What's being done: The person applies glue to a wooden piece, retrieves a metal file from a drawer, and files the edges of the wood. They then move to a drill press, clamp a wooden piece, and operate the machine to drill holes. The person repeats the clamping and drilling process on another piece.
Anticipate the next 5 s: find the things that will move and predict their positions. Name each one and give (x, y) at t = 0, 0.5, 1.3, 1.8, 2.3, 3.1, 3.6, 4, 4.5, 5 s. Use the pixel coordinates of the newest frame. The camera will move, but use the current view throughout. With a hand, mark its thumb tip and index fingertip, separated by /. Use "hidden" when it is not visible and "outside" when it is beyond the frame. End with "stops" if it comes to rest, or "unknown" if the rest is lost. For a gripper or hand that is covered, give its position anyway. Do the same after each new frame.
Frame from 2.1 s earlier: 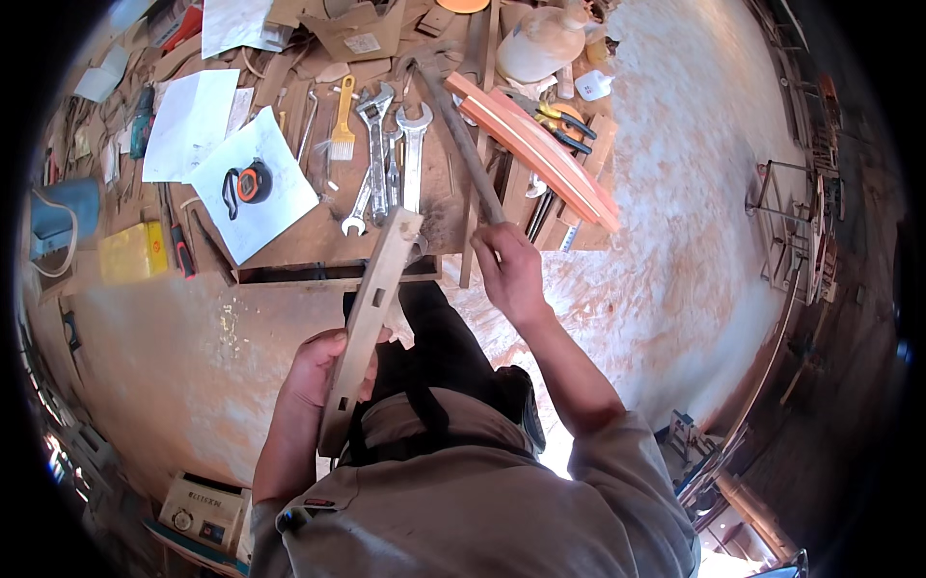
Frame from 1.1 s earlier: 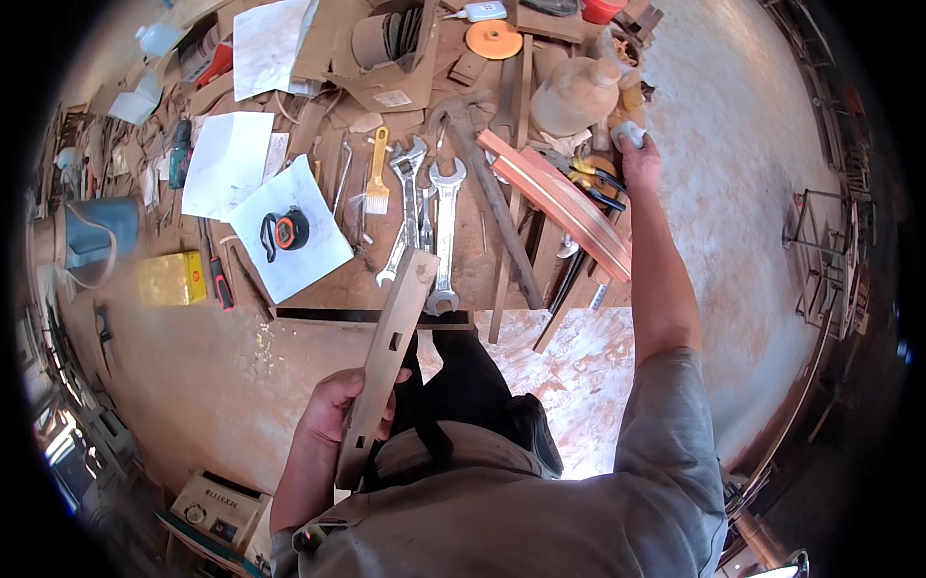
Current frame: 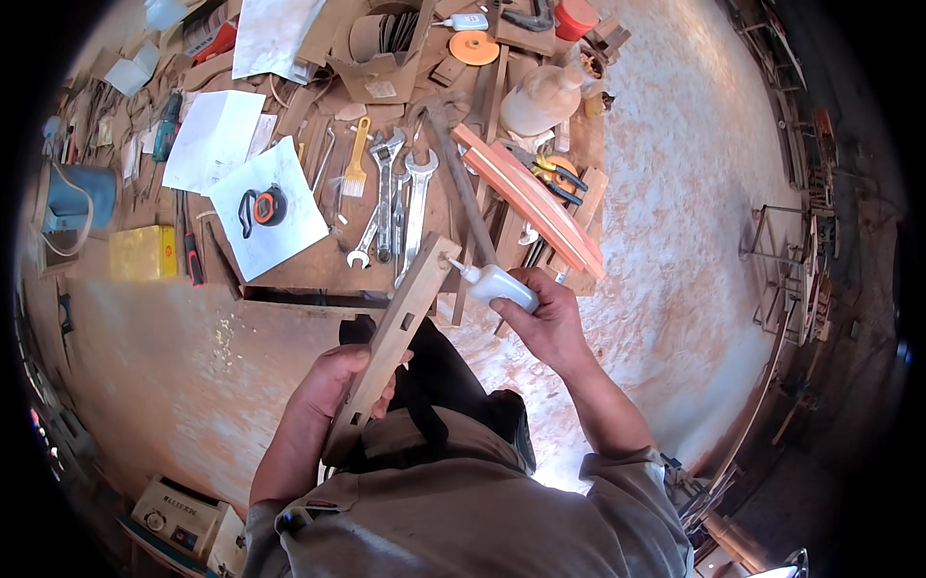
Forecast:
curved wooden piece with mortises: (392, 344) (395, 357) (406, 357) (402, 354) (402, 357) (398, 350) (397, 346) (397, 345) (407, 347) (410, 350)
small white glue bottle: (502, 288) (499, 299) (511, 300) (533, 304) (540, 308) (555, 330) (563, 321) (556, 307) (536, 314) (534, 314)
left hand: (367, 353)/(404, 359) (371, 364)/(407, 370) (382, 362)/(419, 370) (384, 360)/(421, 371) (380, 360)/(423, 373) (380, 361)/(424, 378) (377, 361)/(424, 376) (370, 351)/(418, 365) (387, 358)/(417, 365) (390, 357)/(420, 368)
right hand: (494, 304)/(500, 286) (496, 313)/(503, 293) (510, 315)/(515, 296) (550, 310)/(532, 291) (577, 290)/(518, 295) (574, 336)/(521, 311) (564, 327)/(537, 306) (541, 316)/(531, 292) (518, 326)/(519, 306) (517, 328)/(518, 309)

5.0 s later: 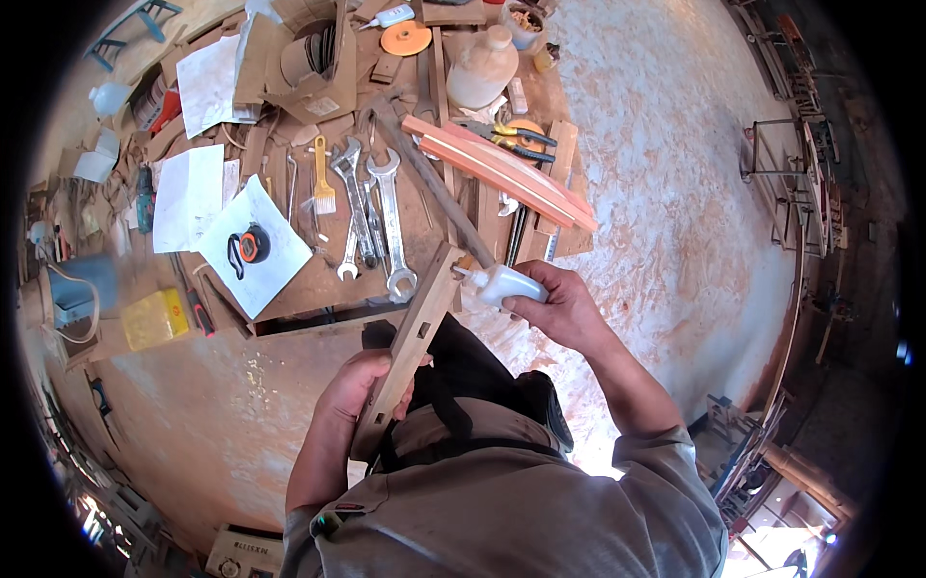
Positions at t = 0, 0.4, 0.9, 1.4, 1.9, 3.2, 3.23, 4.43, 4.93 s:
curved wooden piece with mortises: (409, 348) (410, 347) (405, 337) (382, 318) (385, 314) (318, 410) (313, 420) (285, 473) (249, 434)
small white glue bottle: (509, 286) (508, 283) (568, 199) (550, 97) (543, 98) (535, 95) stops
wood-handled chisel: (224, 303) (224, 303) (224, 303) (224, 303) (224, 303) (224, 303) (224, 303) (219, 308) (273, 382)
left hand: (389, 359)/(425, 364) (389, 357)/(424, 360) (385, 355)/(409, 350) (381, 353)/(382, 339) (384, 347)/(385, 328) (314, 428)/(335, 412) (310, 436)/(328, 420) (294, 479)/(295, 471) (261, 449)/(254, 431)
right hand: (506, 303)/(505, 283) (507, 299)/(507, 283) (567, 207)/(565, 190) (546, 107)/(557, 97) (540, 107)/(552, 98) (469, 323)/(455, 315) (462, 332)/(448, 324) (244, 312)/(246, 296) (304, 373)/(299, 379)

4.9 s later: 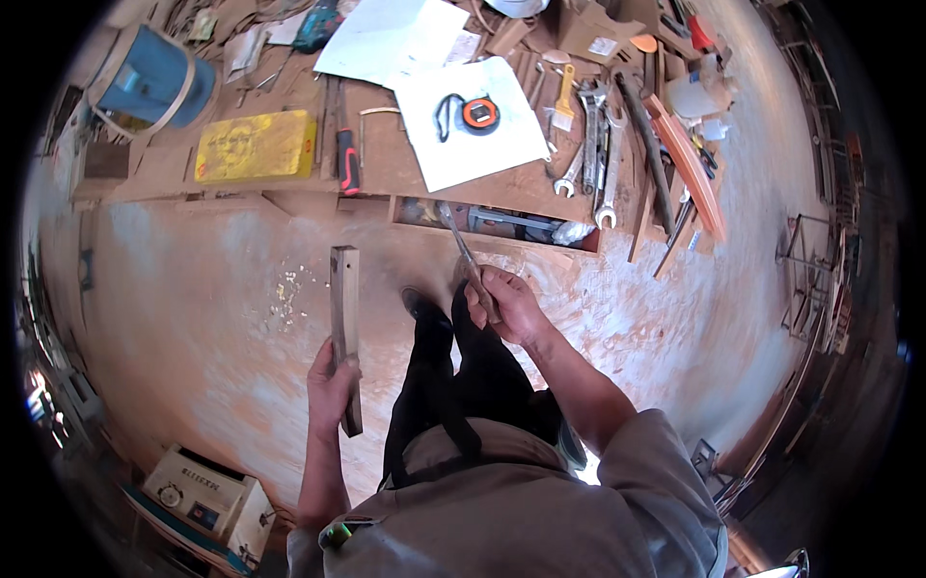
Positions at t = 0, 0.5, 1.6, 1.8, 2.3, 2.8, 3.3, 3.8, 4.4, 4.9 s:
curved wooden piece with mortises: (346, 335) (354, 259) (258, 136) (256, 129) (246, 145) stops
wood-handled chisel: (469, 263) (535, 261) (448, 245) (418, 237) (388, 252) (395, 283) (401, 226) (393, 156) (386, 151) (386, 151)
left hand: (354, 361)/(347, 335) (358, 295)/(347, 265) (261, 154)/(247, 145) (259, 149)/(241, 132) (374, 224)/(380, 219) (260, 228)/(268, 241) (352, 287)/(355, 276) (329, 313)/(327, 296) (320, 319)/(316, 304) (316, 408)/(321, 421)
right hand: (488, 270)/(470, 277) (540, 271)/(523, 272) (453, 269)/(442, 270) (426, 262)/(414, 265) (409, 275)/(392, 284) (407, 299)/(397, 308) (396, 240)/(401, 249) (392, 175)/(403, 178) (416, 205)/(430, 198) (519, 232)/(500, 235)

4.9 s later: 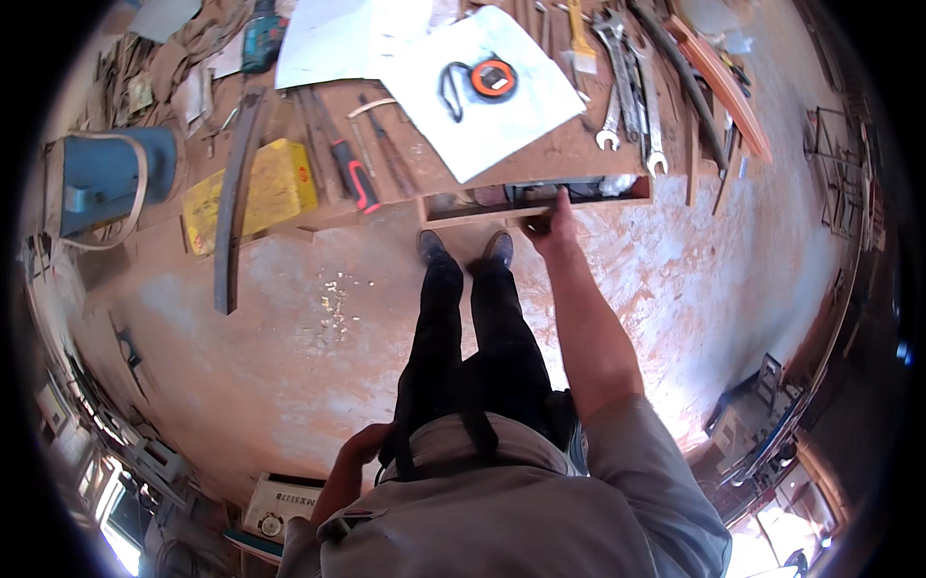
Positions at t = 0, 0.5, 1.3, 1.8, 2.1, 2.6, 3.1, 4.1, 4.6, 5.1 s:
wooden drawer: (532, 199) (529, 204) (531, 224) stops
left hand: (396, 423)/(404, 432) (396, 415)/(397, 409) (434, 406)/(425, 397) (404, 423)/(390, 412) (405, 424)/(395, 413) (428, 428)/(414, 413) (437, 428)/(420, 411) (427, 423)/(411, 407) (435, 420)/(424, 403) (448, 418)/(432, 401)
right hand: (560, 190)/(539, 196) (549, 213)/(540, 229) (546, 270)/(540, 289) (443, 199)/(444, 188) (457, 237)/(457, 219) (461, 229)/(462, 217) (460, 239)/(461, 224) (479, 161)/(488, 139) (481, 208)/(487, 200) (492, 222)/(496, 216)

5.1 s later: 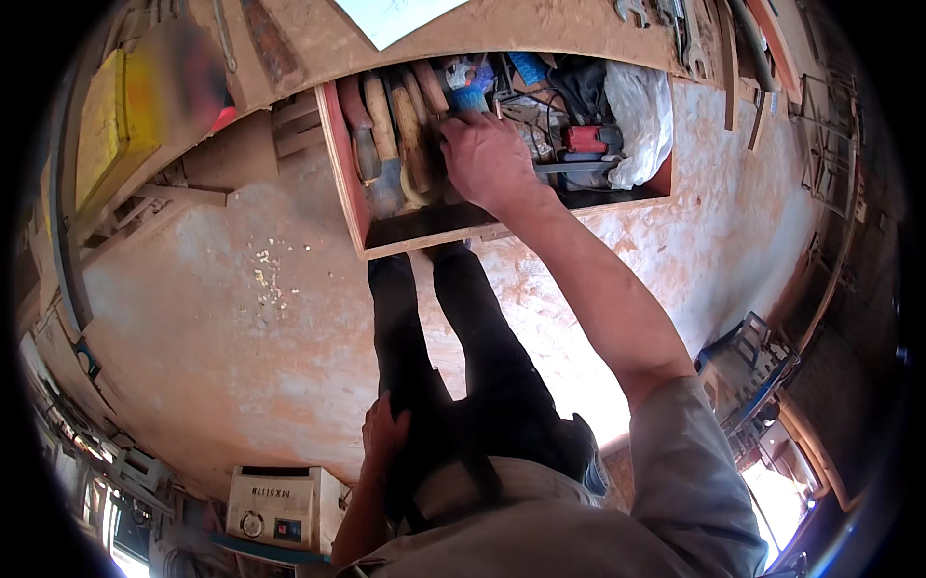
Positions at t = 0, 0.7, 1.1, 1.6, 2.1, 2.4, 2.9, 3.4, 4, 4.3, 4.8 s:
curved wooden piece with mortises: (62, 181) (62, 181) (62, 181) (62, 181) (77, 116) (69, 222) (332, 304) (345, 277) (427, 238) (597, 180) (740, 167)
wooden drawer: (496, 147) (496, 147) (496, 147) (496, 147) (496, 147) (496, 147) (544, 134) (518, 140) (587, 109) (614, 81) (614, 81)
small metal file with handle: hidden hidden hidden hidden hidden hidden (571, 213) (543, 223) (546, 165) (571, 158) (759, 226)
left hand: (407, 414)/(385, 392) (421, 391)/(394, 360) (411, 398)/(386, 373) (130, 291)/(98, 266) (77, 211)/(64, 204) (101, 282)/(86, 260) (331, 390)/(310, 374) (357, 402)/(331, 388) (399, 379)/(373, 355) (525, 279)/(514, 256) (731, 188)/(716, 189)
right hand: (445, 144)/(452, 135) (494, 289)/(495, 266) (503, 138)/(511, 127) (498, 133)/(507, 123) (501, 126)/(506, 117) (511, 119)/(517, 108) (574, 212)/(566, 206) (540, 206)/(515, 198) (536, 148)/(518, 144) (575, 142)/(558, 145) (754, 237)/(746, 237)

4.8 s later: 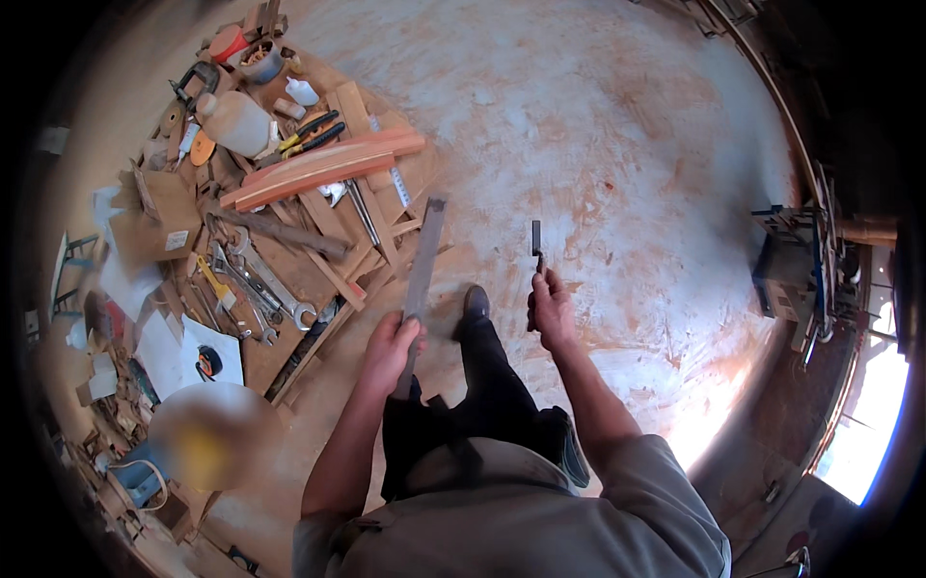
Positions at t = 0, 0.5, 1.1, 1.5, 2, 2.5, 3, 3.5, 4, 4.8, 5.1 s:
curved wooden piece with mortises: (418, 289) (433, 255) (431, 251) (439, 253) (442, 250) (441, 251) (436, 248) (430, 247) (428, 244) (425, 243) (431, 252)
small metal file with handle: (538, 257) (503, 213) (463, 206) (463, 214) (463, 198) (466, 214) (457, 192) (455, 188) (450, 193) (444, 164) (445, 187)
left hand: (411, 323)/(415, 325) (432, 282)/(434, 289) (427, 282)/(430, 289) (437, 282)/(442, 293) (442, 276)/(446, 292) (443, 275)/(448, 290) (436, 269)/(442, 287) (428, 264)/(434, 282) (429, 265)/(430, 285) (424, 259)/(432, 279) (432, 267)/(439, 286)
right hand: (533, 279)/(531, 283) (515, 251)/(518, 233) (477, 246)/(478, 223) (474, 252)/(476, 228) (475, 240)/(477, 216) (475, 242)/(476, 218) (472, 227)/(473, 208) (465, 224)/(467, 204) (461, 225)/(463, 204) (454, 197)/(455, 182) (457, 215)/(459, 198)

